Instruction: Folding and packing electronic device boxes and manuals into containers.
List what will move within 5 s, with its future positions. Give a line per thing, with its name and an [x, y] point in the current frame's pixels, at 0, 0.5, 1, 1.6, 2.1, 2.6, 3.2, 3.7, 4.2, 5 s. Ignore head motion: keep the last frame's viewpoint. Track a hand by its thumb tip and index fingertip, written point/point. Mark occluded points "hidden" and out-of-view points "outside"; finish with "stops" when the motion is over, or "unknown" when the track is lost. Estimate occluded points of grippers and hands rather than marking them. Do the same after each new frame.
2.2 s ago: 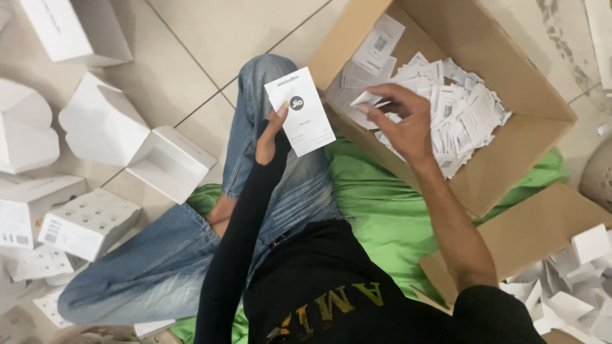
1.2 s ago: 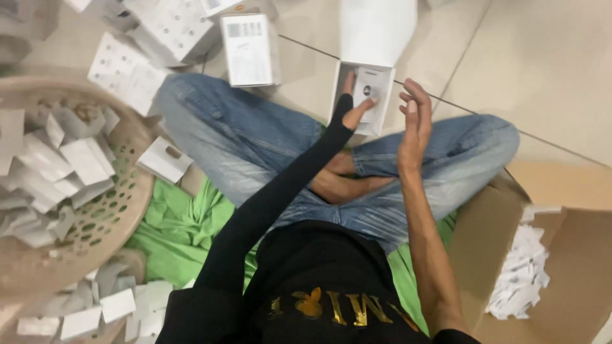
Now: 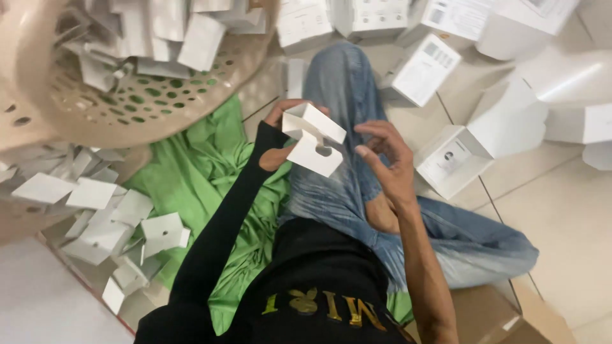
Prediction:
white slotted cardboard insert: [314, 139] [460, 180] [450, 153] [436, 158] stops
white cardboard insert with round hole: hidden hidden hidden hidden hidden hidden [169, 239] [189, 237] [397, 213] [465, 151]
left hand: [309, 140]/[304, 103] [465, 169]/[488, 154] [453, 138]/[459, 134] [247, 167]/[249, 155] unknown
right hand: [357, 147]/[360, 128] [488, 187]/[502, 176] [482, 156]/[484, 151] [265, 129]/[247, 124] [188, 214]/[167, 213] [208, 204]/[195, 201] [196, 242]/[161, 218] [233, 200]/[206, 199] [427, 196]/[430, 186] [470, 184]/[500, 154]

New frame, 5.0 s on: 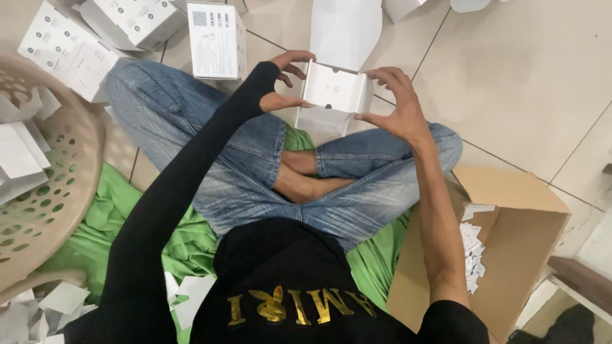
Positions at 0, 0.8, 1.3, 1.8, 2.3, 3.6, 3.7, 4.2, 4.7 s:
white device box: [325, 110] [327, 100] [338, 86] [329, 109] [334, 109] hidden hidden hidden hidden
white device box: [404, 8] [404, 8] [404, 8] [404, 8] [404, 8] outside outside [324, 116] [327, 141]
left hand: [307, 109]/[312, 55] [318, 66]/[299, 23] [325, 86]/[320, 38] [299, 131]/[311, 63] [307, 109]/[298, 106] outside [410, 5]/outside [275, 112]/[276, 92] [426, 193]/[456, 168]
right hand: [358, 120]/[368, 76] [347, 85]/[371, 52] [352, 92]/[366, 55] [343, 115]/[356, 78] [415, 88]/[407, 68] outside [428, 29]/[434, 15] [339, 155]/[348, 133] [451, 211]/[470, 209]

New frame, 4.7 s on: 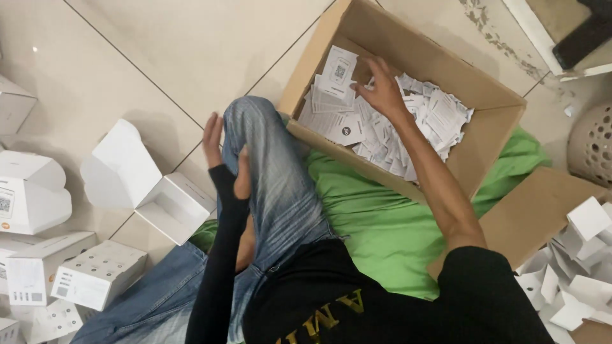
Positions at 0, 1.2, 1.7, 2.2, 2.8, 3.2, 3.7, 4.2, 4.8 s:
white manual bunch with QR code: [339, 70] [282, 116] [320, 124] [300, 120] [266, 146] [217, 179] [232, 172] [202, 184] [202, 184]
white slotted cardboard insert: hidden hidden hidden hidden hidden hidden hidden outside [164, 337]
left hand: [244, 146]/[220, 117] [278, 129]/[275, 115] [309, 126]/[313, 118] [300, 124]/[291, 104] [262, 152]/[262, 135] [216, 184]/[203, 175] [223, 165]/[216, 160] [122, 332]/[97, 333] outside
right hand: [353, 83]/[362, 59] [335, 89]/[349, 64] [368, 88]/[371, 78] [426, 88]/[427, 80] [288, 152]/[271, 142] [240, 208]/[224, 187] [232, 204]/[221, 195] [93, 332]/[75, 338] [173, 336]/outside

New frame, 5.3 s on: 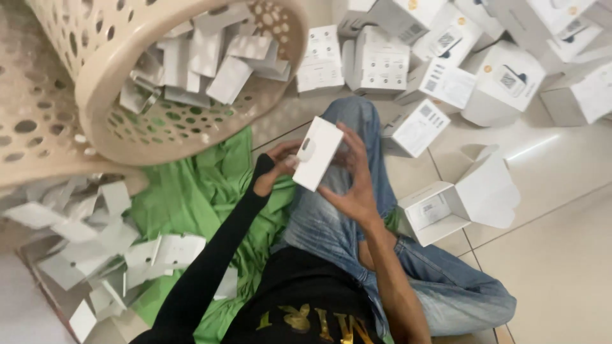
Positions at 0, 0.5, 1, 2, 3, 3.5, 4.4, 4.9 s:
white slotted cardboard insert: [318, 153] [434, 242] [471, 213] [455, 211] [457, 230] stops
white cardboard insert with round hole: [178, 251] hidden hidden hidden [193, 262] [231, 250] [491, 239] [494, 227]
left hand: [295, 165]/[301, 141] [441, 230]/[453, 218] [476, 205]/[487, 198] [465, 196]/[470, 194] [194, 253]/[168, 228] [217, 259]/[222, 230] [473, 233]/[501, 209] [472, 221]/[498, 200]
right hand: [316, 190]/[339, 135] [464, 253]/[470, 239] [494, 228]/[506, 219] [489, 225]/[491, 219] [205, 271]/[195, 261] [267, 260]/[261, 218] [502, 271]/[527, 247] [501, 254]/[527, 234]

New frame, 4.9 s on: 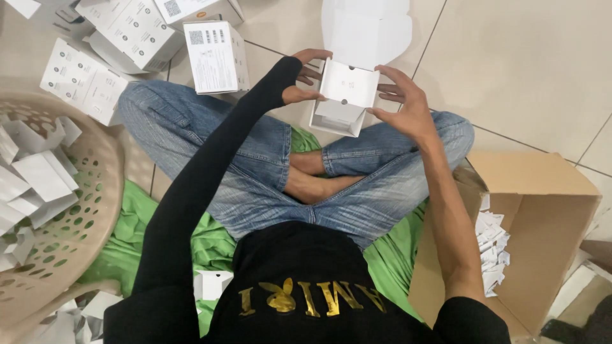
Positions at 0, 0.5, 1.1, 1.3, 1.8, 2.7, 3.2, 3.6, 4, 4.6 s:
white device box: [340, 107] [340, 107] [344, 92] [345, 88] [347, 95] [348, 94] [346, 82] [351, 82] [447, 31] hidden
left hand: [323, 100]/[329, 53] [330, 98]/[335, 43] [345, 51]/[340, 21] [332, 77]/[327, 34] [331, 83]/[327, 45] [334, 102]/[332, 54] [316, 107]/[341, 83] [317, 99]/[317, 46] [385, 51]/[411, 12] [273, 41]/outside
right hand: [369, 111]/[377, 67] [367, 105]/[382, 61] [381, 60]/[403, 35] [376, 78]/[402, 41] [366, 98]/[375, 69] [361, 97]/[379, 67] [375, 110]/[368, 70] [393, 98]/[399, 66] [420, 75]/[429, 44] [338, 53]/[334, 35]

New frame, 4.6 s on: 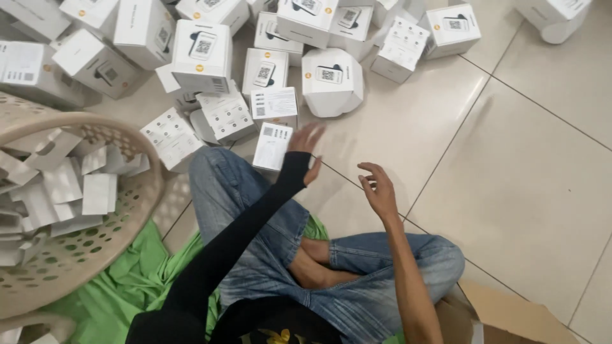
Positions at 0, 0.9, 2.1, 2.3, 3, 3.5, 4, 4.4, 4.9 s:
white device box: [274, 147] [343, 196] [356, 202] [358, 190] [361, 200] [352, 205] stops
white cardboard insert with round hole: hidden hidden hidden hidden hidden hidden [348, 200] [350, 206] [392, 196]
left hand: [319, 159]/[321, 127] [324, 194]/[321, 173] [336, 200]/[329, 181] [352, 208]/[344, 172] [354, 199]/[357, 193] [353, 203]/[346, 200] [374, 136]/[370, 126] [339, 213]/[351, 189] [346, 212]/[349, 199]
right hand: [360, 177]/[359, 165] [370, 213]/[376, 196] [376, 225]/[390, 211] [381, 220]/[385, 206] [380, 220]/[379, 209] [364, 226]/[375, 209] [365, 223]/[374, 214] [355, 224]/[359, 194] [389, 215]/[403, 202]

